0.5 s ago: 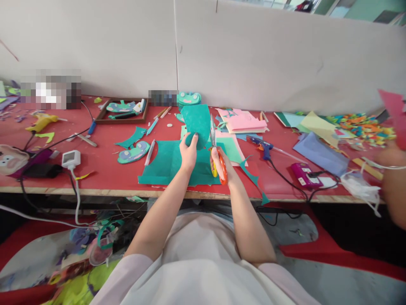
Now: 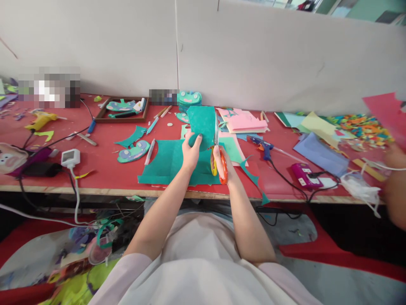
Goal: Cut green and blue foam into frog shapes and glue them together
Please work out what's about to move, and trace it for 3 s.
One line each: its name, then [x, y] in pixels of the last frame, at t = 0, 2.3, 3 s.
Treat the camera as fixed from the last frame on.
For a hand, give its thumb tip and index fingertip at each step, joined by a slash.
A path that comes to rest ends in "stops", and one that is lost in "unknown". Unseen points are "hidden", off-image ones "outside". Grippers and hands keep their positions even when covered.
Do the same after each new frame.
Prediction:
teal foam frog cutout: [202, 125] [204, 127] [200, 134]

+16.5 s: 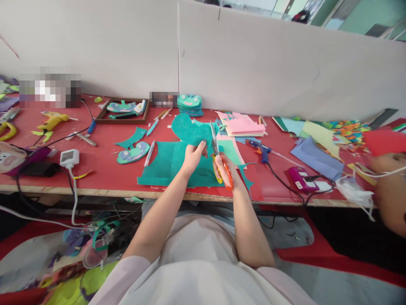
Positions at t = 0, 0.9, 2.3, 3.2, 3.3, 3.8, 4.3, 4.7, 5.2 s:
teal foam frog cutout: [191, 131] [190, 128] [189, 128] [185, 128] [184, 128] [188, 130] [194, 132] [200, 134] [196, 133]
orange and yellow scissors: hidden [216, 161] [215, 162] [215, 161] [216, 161] [223, 159] [227, 162] [227, 163] [216, 162]
left hand: [206, 139]/[202, 154] [205, 138]/[201, 152] [204, 139]/[199, 151] [199, 136]/[197, 151] [198, 136]/[198, 150] [202, 137]/[206, 149] [203, 141]/[207, 148] [212, 144]/[212, 147] [207, 143]/[211, 146]

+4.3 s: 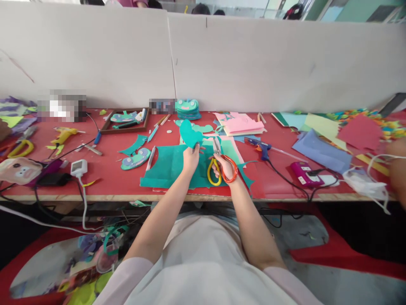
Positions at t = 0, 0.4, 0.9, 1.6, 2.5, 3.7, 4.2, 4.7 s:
teal foam frog cutout: [190, 135] [196, 136] [192, 136] [194, 137] hidden [189, 139] [189, 137] [203, 145]
orange and yellow scissors: [219, 162] [218, 163] [208, 163] [205, 165] stops
curved teal foam offcut: hidden hidden hidden [209, 133] [223, 130] [223, 209] stops
left hand: [200, 143]/[204, 150] [208, 145]/[209, 149] [204, 144]/[207, 147] [203, 145]/[206, 147] unknown
right hand: [214, 153]/[211, 160] [214, 154]/[211, 164] [213, 157]/[208, 159] [211, 141]/[211, 146] [221, 138]/[222, 140] [214, 139]/[212, 147] [205, 148]/[205, 148] [215, 140]/[208, 148]

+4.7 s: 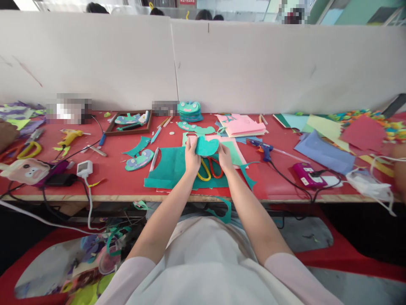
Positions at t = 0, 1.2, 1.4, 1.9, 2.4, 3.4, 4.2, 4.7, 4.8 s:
teal foam frog cutout: [206, 147] [202, 144] [201, 144] [203, 142] [202, 142] [194, 142] [195, 140] [193, 144] [195, 146]
orange and yellow scissors: [209, 166] [209, 166] [209, 166] [209, 166] [209, 166] [207, 166] [222, 144] [213, 146] [210, 149]
left hand: [201, 153]/[199, 138] [194, 142]/[194, 148] [192, 143]/[193, 149] [194, 142]/[195, 149] [194, 142]/[195, 146] [190, 142]/[193, 145] [190, 139]/[188, 138] stops
right hand: [218, 142]/[211, 149] [214, 143]/[214, 147] [209, 146]/[210, 147] [213, 144]/[215, 148] [216, 143]/[216, 143] [204, 170]/[206, 157] [213, 145]/[218, 138] [210, 147]/[212, 152] [208, 149]/[210, 153]

